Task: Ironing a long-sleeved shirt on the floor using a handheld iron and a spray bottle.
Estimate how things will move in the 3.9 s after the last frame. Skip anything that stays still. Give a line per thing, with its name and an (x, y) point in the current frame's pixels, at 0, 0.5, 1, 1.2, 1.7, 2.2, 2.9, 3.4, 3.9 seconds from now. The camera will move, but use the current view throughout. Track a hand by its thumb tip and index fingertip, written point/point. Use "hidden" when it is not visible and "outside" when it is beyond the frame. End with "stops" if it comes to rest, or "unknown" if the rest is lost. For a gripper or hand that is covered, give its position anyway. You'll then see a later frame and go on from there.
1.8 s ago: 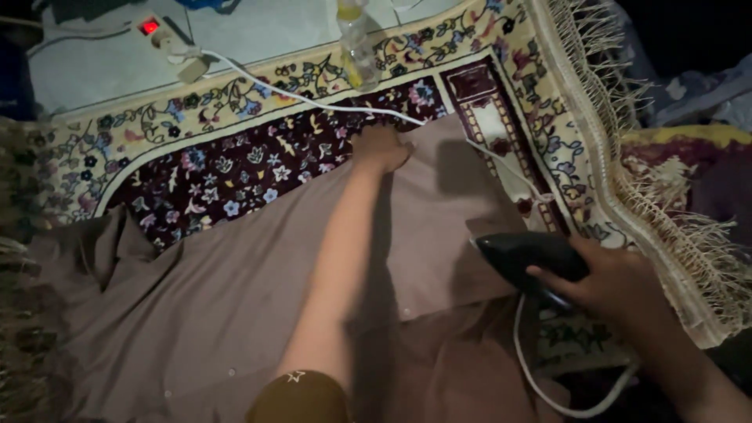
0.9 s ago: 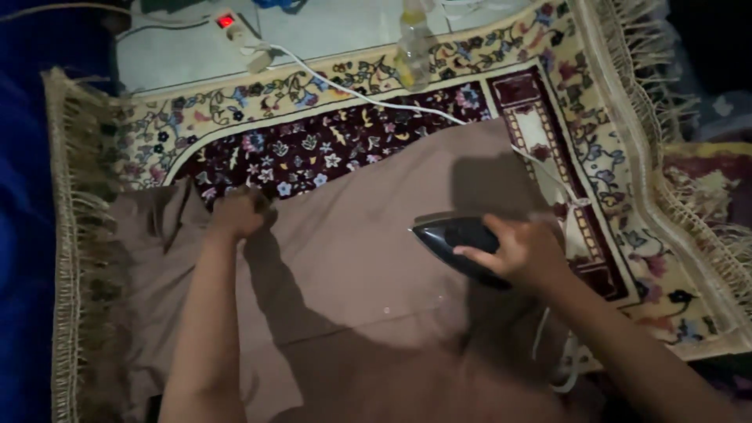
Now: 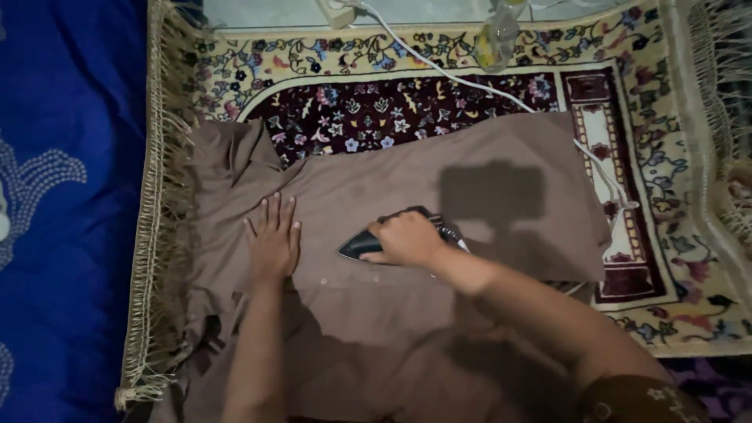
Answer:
black clothes iron: (395, 241) (441, 235) (405, 244) (454, 232) (539, 206) (519, 217) (529, 177) (408, 195) (497, 189)
brown long-sleeved button shirt: (364, 273) (364, 273) (364, 273) (364, 273) (364, 273) (364, 273) (374, 259) (383, 262) (383, 262)
left hand: (297, 225)/(290, 199) (298, 225)/(290, 199) (295, 223)/(289, 198) (295, 223)/(290, 198) (370, 210)/(366, 181) (397, 218)/(390, 189) (349, 145)/(346, 136) (319, 165)/(316, 157) (332, 192)/(325, 165)
right hand: (364, 259)/(378, 234) (426, 250)/(436, 222) (384, 259)/(403, 232) (430, 234)/(452, 210) (519, 192)/(549, 185) (496, 207)/(524, 200) (515, 167)/(537, 151) (378, 202)/(403, 182) (477, 178)/(501, 165)

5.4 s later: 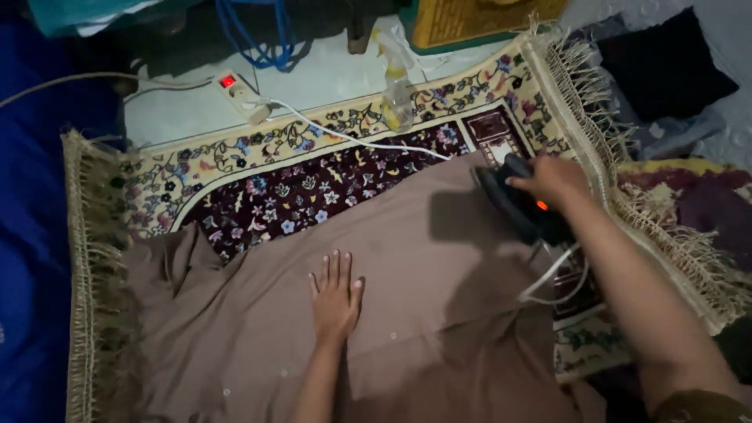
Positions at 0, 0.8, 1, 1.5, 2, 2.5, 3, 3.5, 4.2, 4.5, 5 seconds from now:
black clothes iron: (521, 200) (492, 105) (488, 116) (511, 167) stops
brown long-sleeved button shirt: (353, 335) (353, 335) (353, 335) (353, 335) (353, 335) (345, 359) (348, 364) (347, 351) (340, 343) stops
left hand: (360, 281)/(347, 253) (360, 280)/(344, 252) (358, 284)/(340, 256) outside/(354, 375) outside outside outside outside outside outside outside
right hand: (511, 184)/(537, 177) (503, 120)/(524, 113) (498, 155)/(524, 135) (540, 395)/(559, 343) outside outside outside outside outside outside outside

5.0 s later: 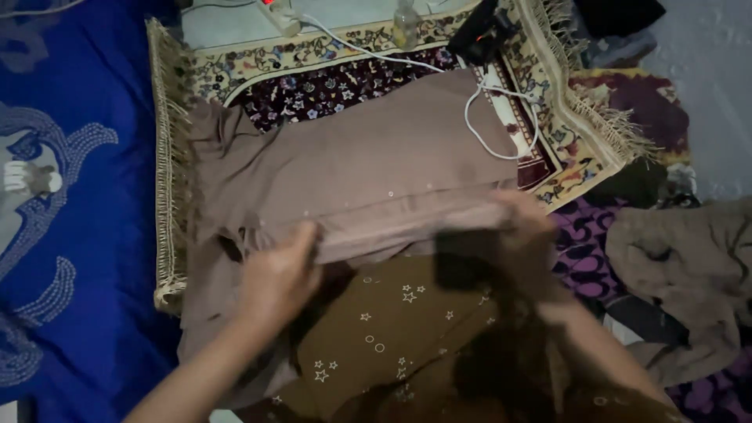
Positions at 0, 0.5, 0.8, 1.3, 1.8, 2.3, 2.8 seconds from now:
brown long-sleeved button shirt: (350, 194) (372, 185) (375, 171) (367, 175) (374, 156) (372, 167) (360, 179)
left hand: (312, 262)/(311, 234) (166, 193)/(175, 186) (205, 129)/(203, 117) (335, 257)/(334, 243) (282, 161)/(275, 150) (212, 177)/(208, 166) (217, 204)/(218, 192)
right hand: (504, 211)/(495, 191) (645, 156)/(641, 144) (587, 88)/(585, 77) (518, 233)/(508, 228) (510, 213)/(506, 205) (585, 243)/(575, 233) (482, 215)/(472, 202)

